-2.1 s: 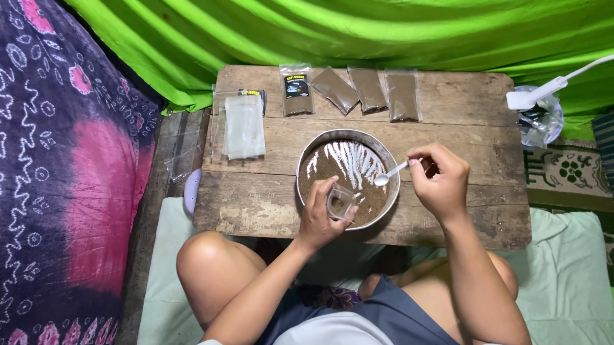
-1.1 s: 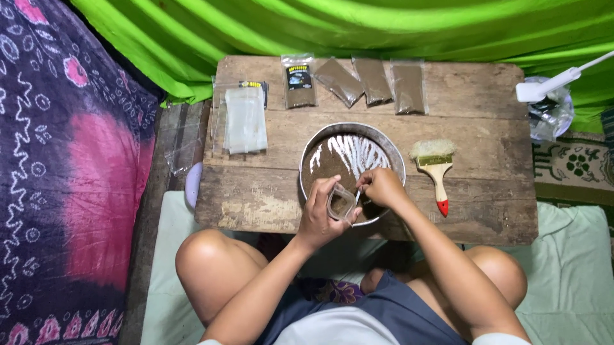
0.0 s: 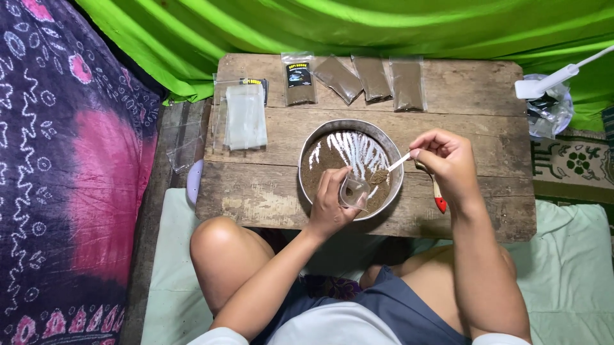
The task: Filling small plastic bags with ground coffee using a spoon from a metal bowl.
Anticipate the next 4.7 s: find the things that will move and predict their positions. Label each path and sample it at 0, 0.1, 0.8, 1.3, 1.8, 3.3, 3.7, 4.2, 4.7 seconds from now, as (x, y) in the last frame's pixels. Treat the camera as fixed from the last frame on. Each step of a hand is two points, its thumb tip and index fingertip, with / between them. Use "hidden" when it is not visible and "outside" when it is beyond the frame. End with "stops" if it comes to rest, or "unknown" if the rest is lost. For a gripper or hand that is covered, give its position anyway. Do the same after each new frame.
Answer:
small white plastic spoon: (394, 166) (387, 169) (352, 194) hidden hidden hidden hidden (383, 180) (366, 194)
small clear plastic zip bag: (353, 194) (353, 194) (347, 197) (351, 202) (357, 200) (357, 205) (356, 206) (347, 205) (327, 212)
left hand: (366, 193)/(351, 168) (367, 194)/(352, 168) (360, 201)/(349, 172) (365, 204)/(359, 180) (367, 207)/(356, 179) (368, 210)/(361, 182) (369, 211)/(360, 181) (363, 208)/(349, 181) (351, 215)/(327, 187)
right hand: (409, 154)/(409, 144) (401, 157)/(402, 148) (364, 195)/(363, 203) (364, 204)/(351, 186) (370, 203)/(353, 175) (375, 203)/(367, 203) (371, 197)/(357, 190) (410, 176)/(410, 173) (374, 189)/(370, 187)

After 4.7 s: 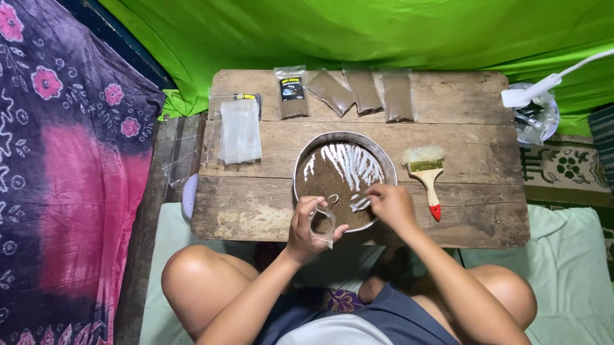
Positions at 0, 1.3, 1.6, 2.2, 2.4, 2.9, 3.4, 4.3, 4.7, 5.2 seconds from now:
small white plastic spoon: (362, 203) (386, 185) (377, 193) (345, 214) (349, 212) (351, 213) (354, 208) (350, 219) (378, 178) (343, 203)
small clear plastic zip bag: (322, 224) (343, 218) (346, 214) (344, 212) (345, 212) (345, 213) (347, 212) (344, 212) (332, 207) (316, 207)
left hand: (346, 226)/(322, 199) (359, 221)/(340, 194) (362, 220)/(344, 190) (360, 220)/(345, 189) (361, 219)/(344, 188) (359, 220)/(345, 187) (361, 219)/(343, 188) (360, 221)/(343, 188) (351, 216)/(334, 182) (338, 210)/(315, 180)
right hand: (370, 198)/(365, 197) (403, 180)/(401, 171) (401, 187)/(396, 179) (355, 221)/(346, 217) (359, 213)/(351, 207) (361, 215)/(353, 212) (362, 202)/(359, 205) (363, 218)/(357, 213) (399, 165)/(398, 159) (353, 198)/(350, 196)

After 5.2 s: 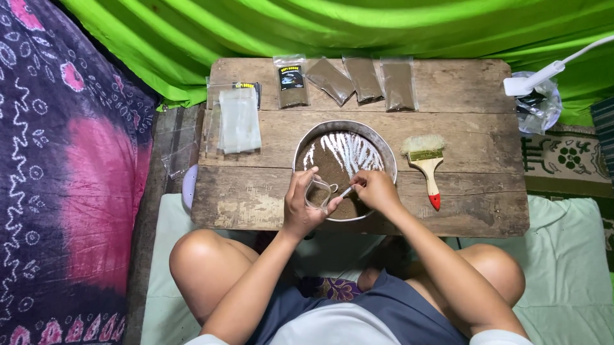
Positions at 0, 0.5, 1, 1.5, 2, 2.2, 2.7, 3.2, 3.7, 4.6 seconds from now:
small white plastic spoon: (345, 193) (376, 166) (380, 171) (366, 184) (351, 197) (348, 199) (358, 185) (351, 189) hidden hidden
small clear plastic zip bag: (319, 195) (334, 193) (347, 199) (346, 200) (348, 203) (347, 202) (321, 193) (320, 192) (333, 177) (370, 164)
left hand: (341, 197)/(318, 167) (356, 198)/(334, 168) (367, 204)/(348, 174) (367, 208)/(350, 177) (365, 209)/(351, 178) (363, 211)/(347, 177) (346, 198)/(316, 169) (346, 195)/(313, 168) (357, 188)/(323, 154) (356, 144)/(355, 153)
right hand: (356, 188)/(353, 186) (385, 163)/(381, 157) (397, 161)/(399, 153) (362, 202)/(359, 205) (365, 205)/(357, 196) (365, 206)/(355, 197) (369, 186)/(364, 181) (366, 191)/(359, 171) (348, 198)/(348, 204) (389, 162)/(379, 167)

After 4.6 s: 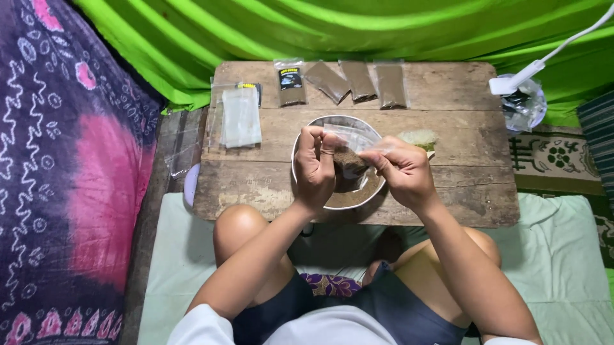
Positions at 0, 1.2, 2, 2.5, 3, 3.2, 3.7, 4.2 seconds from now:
small clear plastic zip bag: (349, 153) (345, 173) (341, 175) (339, 174) (340, 176) (338, 177) (332, 185) (326, 184)
left hand: (334, 134)/(336, 143) (332, 157)/(335, 167) (324, 155)/(333, 166) (329, 157)/(333, 165) (352, 190)/(331, 160) (351, 190)/(330, 158) (355, 187)/(326, 164) (353, 189)/(318, 161)
right hand: (368, 151)/(359, 157) (364, 159)/(354, 171) (357, 162)/(344, 168) (353, 166)/(340, 167) (345, 185)/(344, 172) (346, 188)/(349, 176) (344, 188)/(346, 192) (341, 186)/(342, 188)

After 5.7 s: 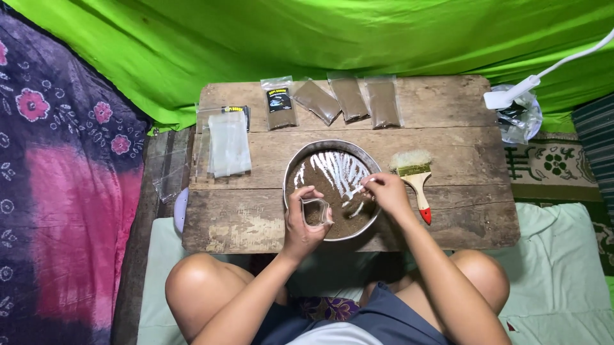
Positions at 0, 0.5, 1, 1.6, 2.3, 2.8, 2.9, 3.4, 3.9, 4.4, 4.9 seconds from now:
small white plastic spoon: (358, 190) (381, 184) (343, 201) (333, 204) (348, 192) (349, 196) (352, 192) (372, 184) (334, 210) (367, 193) (335, 198)
small clear plastic zip bag: (315, 212) (338, 203) (338, 203) (334, 204) (308, 205) (311, 208) (312, 208) (331, 205) (332, 208) (301, 211) (305, 211)
left hand: (330, 212)/(313, 189) (350, 211)/(337, 179) (349, 210)/(337, 181) (345, 210)/(333, 181) (327, 206)/(308, 183) (329, 209)/(310, 186) (329, 209)/(311, 185) (347, 208)/(332, 182) (348, 212)/(334, 186) (321, 210)/(302, 188) (322, 210)/(305, 188)
right hand: (367, 184)/(363, 182) (396, 173)/(389, 173) (352, 202)/(350, 201) (342, 204)/(340, 205) (356, 184)/(354, 184) (353, 188)/(350, 189) (360, 186)/(355, 186) (396, 176)/(385, 177) (347, 208)/(341, 208) (376, 185)/(375, 185) (340, 191)/(338, 194)

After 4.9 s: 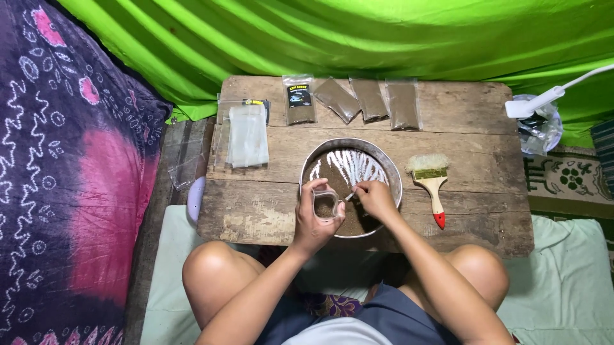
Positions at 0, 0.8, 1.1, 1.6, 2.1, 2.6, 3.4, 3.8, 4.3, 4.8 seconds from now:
small white plastic spoon: (350, 196) (393, 182) (370, 197) (366, 198) (403, 170) (386, 183) (375, 189) (351, 204) (377, 182) (373, 189)
small clear plastic zip bag: (324, 204) (345, 204) (360, 205) (355, 207) (337, 197) (328, 197) (326, 198) (328, 198) (333, 197) (352, 200)
left hand: (342, 205)/(326, 182) (360, 210)/(348, 181) (376, 213)/(365, 184) (369, 214)/(360, 185) (354, 197)/(342, 172) (346, 197)/(330, 173) (344, 200)/(327, 173) (345, 200)/(328, 173) (349, 197)/(334, 172) (364, 198)/(351, 175)
right hand: (356, 189)/(353, 192) (413, 172)/(403, 173) (384, 194)/(380, 197) (381, 196)/(375, 198) (432, 167)/(419, 171) (391, 171)/(391, 173) (380, 178)/(382, 181) (355, 196)/(354, 202) (391, 172)/(386, 173) (398, 181)/(390, 185)

